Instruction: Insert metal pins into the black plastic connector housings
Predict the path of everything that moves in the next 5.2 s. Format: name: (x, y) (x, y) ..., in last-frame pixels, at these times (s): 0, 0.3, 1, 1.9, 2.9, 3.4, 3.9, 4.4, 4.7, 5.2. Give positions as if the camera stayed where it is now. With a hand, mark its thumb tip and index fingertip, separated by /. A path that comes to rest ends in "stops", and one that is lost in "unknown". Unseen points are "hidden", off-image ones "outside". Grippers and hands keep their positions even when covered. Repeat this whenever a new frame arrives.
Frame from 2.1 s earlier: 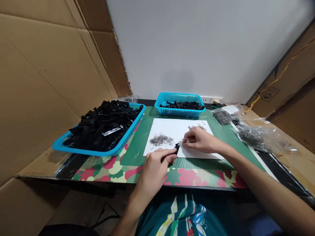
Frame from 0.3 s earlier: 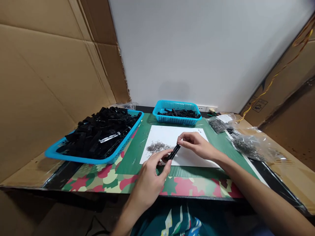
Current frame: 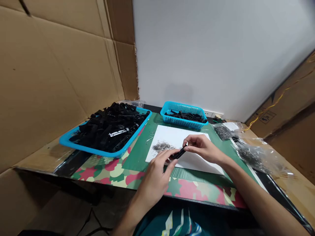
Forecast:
black plastic connector housing: (178, 153) (201, 114) hidden hidden hidden hidden hidden hidden hidden hidden
thin metal needle tool: hidden hidden hidden (189, 143) (185, 149) (191, 145) (190, 145) (192, 150) stops
left hand: (176, 159)/(181, 150) (137, 135)/(142, 133) unknown
right hand: (184, 147)/(184, 148) (195, 115)/(197, 115) (192, 138)/(192, 141) (190, 145)/(188, 148) (185, 154)/(185, 155) (192, 150)/(193, 151) (190, 149)/(192, 151) (191, 152)/(193, 154) (191, 152)/(192, 155) (195, 139)/(192, 143)

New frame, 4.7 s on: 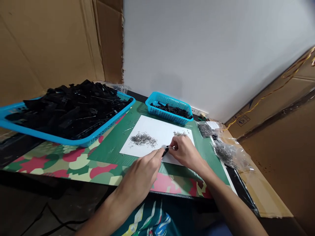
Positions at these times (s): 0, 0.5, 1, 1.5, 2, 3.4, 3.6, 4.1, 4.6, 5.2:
black plastic connector housing: (164, 152) (165, 151) (165, 151) (164, 152) (165, 152) (162, 152) (162, 153) (177, 167) (161, 140) (153, 149)
thin metal needle tool: (170, 146) (170, 145) (170, 145) (169, 144) hidden (173, 140) hidden hidden hidden hidden
left hand: (157, 160)/(169, 148) (156, 159)/(167, 152) (154, 161)/(167, 151) (156, 161)/(166, 151) (158, 159)/(166, 150) (160, 155)/(167, 149) (163, 156)/(165, 153) (170, 181)/(183, 179) (158, 151)/(161, 149) (160, 147)/(157, 153)
right hand: (171, 148)/(171, 151) (176, 135)/(173, 139) (172, 139)/(172, 143) (170, 146)/(172, 150) (170, 147)/(172, 152) (171, 134)/(173, 140) (187, 125)/(183, 127) (156, 142)/(157, 141) (161, 143)/(160, 144) (158, 151)/(156, 151)

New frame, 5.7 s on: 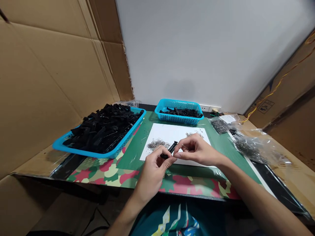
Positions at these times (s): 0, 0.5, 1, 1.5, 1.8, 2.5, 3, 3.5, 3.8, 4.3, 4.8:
black plastic connector housing: (171, 149) (173, 151) (168, 141) (172, 144) (173, 144) (169, 155) (172, 154) (176, 154) (176, 155) (174, 157) (176, 153)
thin metal needle tool: hidden hidden (178, 146) (174, 152) (174, 153) (175, 154) (178, 147) (181, 141) (183, 137) (177, 143) (184, 132)
left hand: (177, 156)/(171, 162) (178, 157)/(176, 164) (169, 152)/(171, 146) (171, 154)/(172, 139) (172, 154)/(175, 139) (169, 151)/(176, 147) (172, 154)/(173, 154) (173, 158)/(174, 157) (174, 159)/(175, 160) (174, 160)/(176, 159) (171, 156)/(173, 155)
right hand: (174, 158)/(174, 158) (178, 159)/(178, 162) (182, 148)/(181, 151) (181, 156)/(179, 162) (181, 156)/(179, 164) (177, 156)/(172, 156) (179, 153)/(176, 155) (183, 143)/(175, 144) (179, 140)/(180, 144) (172, 148)/(176, 153) (182, 136)/(179, 139)

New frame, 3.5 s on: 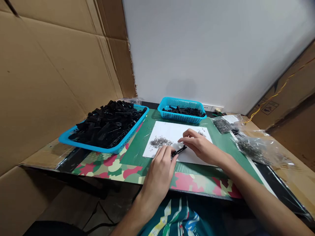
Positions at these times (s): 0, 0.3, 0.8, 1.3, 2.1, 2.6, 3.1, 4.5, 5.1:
black plastic connector housing: (178, 151) (178, 152) (176, 154) (179, 150) (186, 110) hidden hidden hidden hidden
black plastic connector housing: hidden hidden hidden hidden hidden hidden hidden (161, 142) (177, 149)
thin metal needle tool: (185, 138) (186, 135) (180, 140) (187, 129) hidden hidden hidden hidden hidden
left hand: (176, 155)/(177, 154) (176, 156)/(177, 157) (176, 157)/(178, 156) (173, 153)/(176, 152) (128, 131)/(130, 129) (121, 129)/(120, 133) (110, 124)/(116, 125) (166, 148)/(166, 144) (178, 159)/(180, 158)
right hand: (186, 141)/(178, 142) (182, 137)/(183, 141) (175, 145)/(178, 150) (185, 133)/(182, 137) (185, 112)/(184, 108) (205, 126)/(201, 128) (207, 129)/(205, 132) (198, 128)/(199, 131) (199, 128)/(200, 131)

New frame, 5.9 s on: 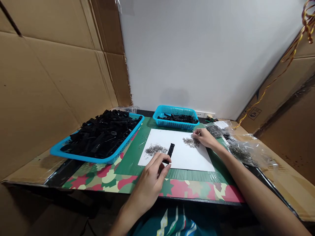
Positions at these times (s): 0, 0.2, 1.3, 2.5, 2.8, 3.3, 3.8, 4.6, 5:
black plastic connector housing: (169, 153) (169, 152) (171, 154) (167, 149) (170, 152) (165, 151) (155, 144) (165, 151) (166, 150)
left hand: (169, 163)/(171, 167) (165, 164)/(174, 167) (167, 166)/(175, 168) (174, 158)/(174, 161) (175, 162)/(175, 166) (171, 158)/(172, 161) (159, 153)/(163, 151) (169, 159)/(171, 163) (168, 158)/(173, 160)
right hand: (193, 134)/(195, 137) (193, 132)/(194, 135) (193, 133)/(195, 137) (178, 152)/(179, 149) (173, 161)/(173, 160) (171, 159)/(171, 161) (170, 172)/(169, 175) (169, 157)/(172, 161) (172, 155)/(174, 158)

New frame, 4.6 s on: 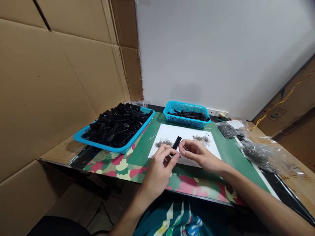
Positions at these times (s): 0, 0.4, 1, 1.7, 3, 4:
black plastic connector housing: (175, 145) (176, 144) (180, 154) stops
left hand: (179, 153)/(181, 157) (178, 152)/(182, 155) (180, 159)/(187, 152) stops
right hand: (180, 151)/(182, 155) (183, 149)/(184, 153) (187, 149)/(190, 152) (189, 149)/(189, 152) (190, 139)/(188, 142) (184, 141)/(188, 145)

